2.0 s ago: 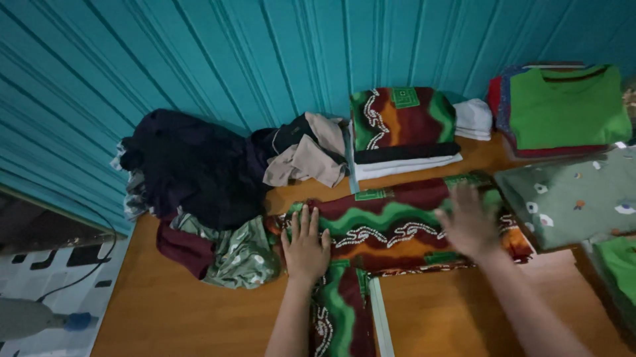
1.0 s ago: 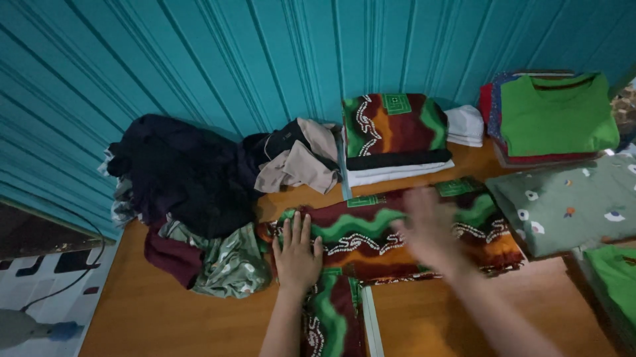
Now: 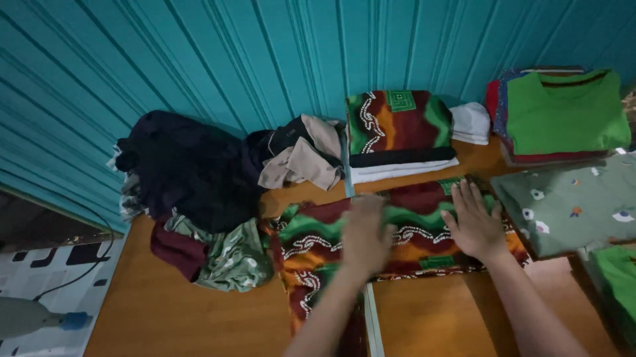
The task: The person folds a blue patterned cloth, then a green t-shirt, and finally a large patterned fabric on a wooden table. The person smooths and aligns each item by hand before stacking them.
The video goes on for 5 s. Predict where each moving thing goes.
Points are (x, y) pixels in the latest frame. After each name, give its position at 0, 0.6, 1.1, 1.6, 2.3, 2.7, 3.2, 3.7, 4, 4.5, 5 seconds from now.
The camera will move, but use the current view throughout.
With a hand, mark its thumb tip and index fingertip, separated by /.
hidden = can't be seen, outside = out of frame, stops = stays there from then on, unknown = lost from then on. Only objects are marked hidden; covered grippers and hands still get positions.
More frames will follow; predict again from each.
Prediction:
left hand: (393, 225)/(381, 199) (323, 232)/(313, 210) (319, 233)/(308, 212) (320, 233)/(308, 212) (319, 234)/(307, 213) (320, 232)/(307, 212) (319, 233)/(307, 212) (323, 238)/(318, 224) (326, 253)/(327, 264) (322, 259)/(326, 262) (315, 251)/(311, 252)
right hand: (441, 209)/(454, 186) (443, 211)/(453, 188) (320, 245)/(320, 220) (443, 212)/(457, 187) (401, 222)/(402, 198) (392, 217)/(400, 200) (391, 222)/(396, 195) (375, 315)/(355, 262) (352, 348)/(317, 301) outside/(295, 338) (404, 216)/(386, 224)

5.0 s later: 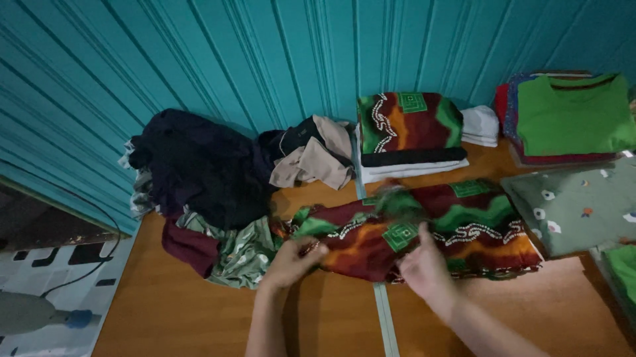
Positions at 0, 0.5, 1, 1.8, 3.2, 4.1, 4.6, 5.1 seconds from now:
left hand: (330, 248)/(326, 249) (322, 249)/(323, 254) (327, 245)/(322, 253) (326, 240)/(318, 254) (320, 255)/(316, 262) (334, 235)/(319, 247) (332, 238)/(326, 236) (331, 233)/(320, 231)
right hand: (418, 215)/(398, 222) (436, 199)/(468, 187) (434, 220)/(441, 208) (401, 252)/(419, 270) (434, 193)/(448, 195) (459, 195)/(474, 212) (341, 265)/(330, 238) (433, 210)/(435, 187)

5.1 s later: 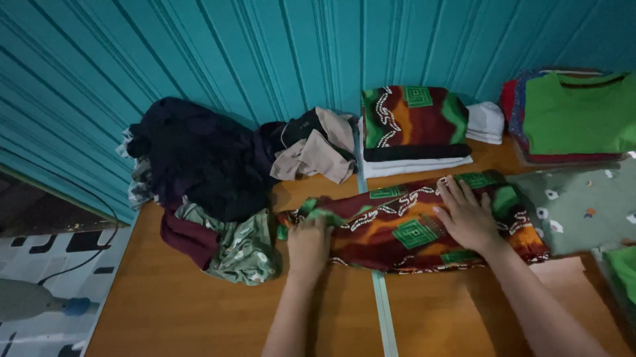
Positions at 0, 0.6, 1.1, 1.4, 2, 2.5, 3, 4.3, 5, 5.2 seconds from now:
left hand: (331, 229)/(320, 226) (400, 265)/(391, 250) (396, 274)/(396, 244) (388, 264)/(391, 239) (387, 248)/(376, 222) (381, 266)/(361, 226) (380, 268)/(353, 221) (374, 265)/(350, 222) (342, 245)/(337, 220) (342, 245)/(338, 220)
right hand: (434, 207)/(437, 184) (460, 198)/(469, 198) (452, 209)/(472, 200) (459, 198)/(478, 191) (421, 209)/(425, 189) (431, 214)/(438, 186) (378, 243)/(371, 212) (360, 252)/(356, 224) (350, 257)/(345, 226) (402, 216)/(399, 200)

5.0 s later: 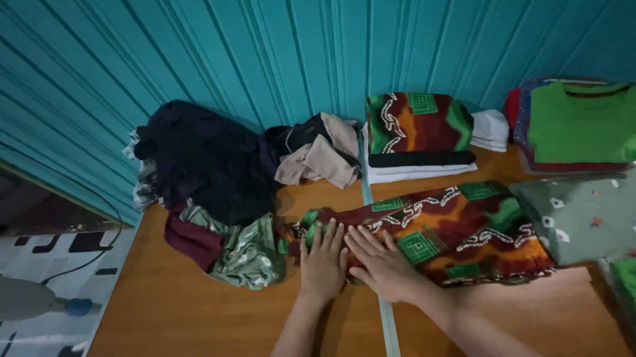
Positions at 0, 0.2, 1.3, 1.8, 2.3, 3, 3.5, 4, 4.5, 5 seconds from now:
left hand: (346, 249)/(342, 224) (346, 249)/(342, 225) (346, 249)/(342, 225) (342, 248)/(340, 224) (421, 256)/(416, 227) (349, 245)/(343, 220) stops
right hand: (355, 262)/(349, 231) (407, 222)/(404, 205) (397, 246)/(402, 243) (433, 220)/(438, 193) (433, 219)/(439, 195) (352, 272)/(346, 239) (422, 219)/(427, 194) (407, 220)/(412, 195) (363, 261)/(361, 227) (393, 235)/(394, 207)

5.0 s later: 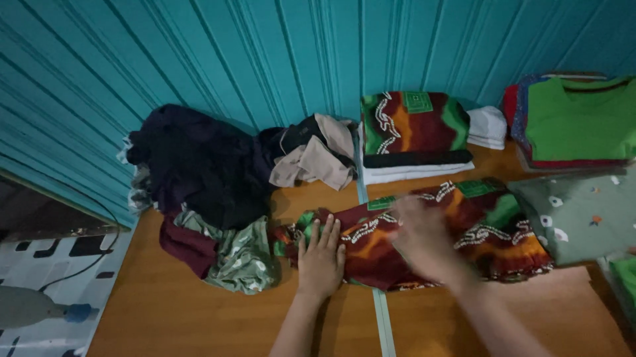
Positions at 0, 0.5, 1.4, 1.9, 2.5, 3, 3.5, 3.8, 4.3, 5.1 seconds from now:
left hand: (344, 245)/(338, 220) (343, 245)/(337, 220) (351, 244)/(340, 221) (399, 251)/(392, 220) (354, 243)/(345, 216) (355, 244)/(346, 219) (356, 245)/(346, 219) (355, 244)/(345, 216) (355, 246)/(345, 220) (331, 243)/(324, 222)
right hand: (387, 236)/(389, 207) (421, 216)/(434, 188) (421, 215)/(431, 192) (421, 215)/(432, 191) (357, 258)/(352, 227) (386, 233)/(397, 198) (420, 216)/(431, 191) (352, 264)/(352, 231) (411, 218)/(426, 194) (392, 234)/(404, 206)

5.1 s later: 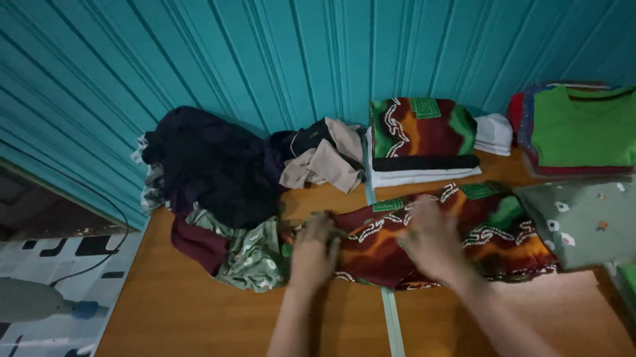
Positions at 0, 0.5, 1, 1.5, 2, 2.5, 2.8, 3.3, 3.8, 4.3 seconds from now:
maroon, green and orange patterned shirt: (421, 238) (419, 237) (416, 262) (425, 259) (414, 257) (399, 257) stops
left hand: (339, 241)/(332, 221) (310, 244)/(300, 242) (320, 230)/(339, 243) (362, 253)/(353, 260) (362, 266)/(348, 271) (369, 287)/(337, 261) (381, 250)/(393, 217) (372, 245)/(371, 218) (377, 254)/(377, 219) (379, 249)/(376, 223)
right hand: (399, 234)/(411, 206) (324, 276)/(330, 245) (403, 273)/(387, 285) (444, 264)/(460, 240) (378, 274)/(395, 235) (397, 265)/(391, 226) (387, 257)/(377, 220) (384, 260)/(398, 222) (406, 263)/(418, 230) (405, 240)/(407, 212)

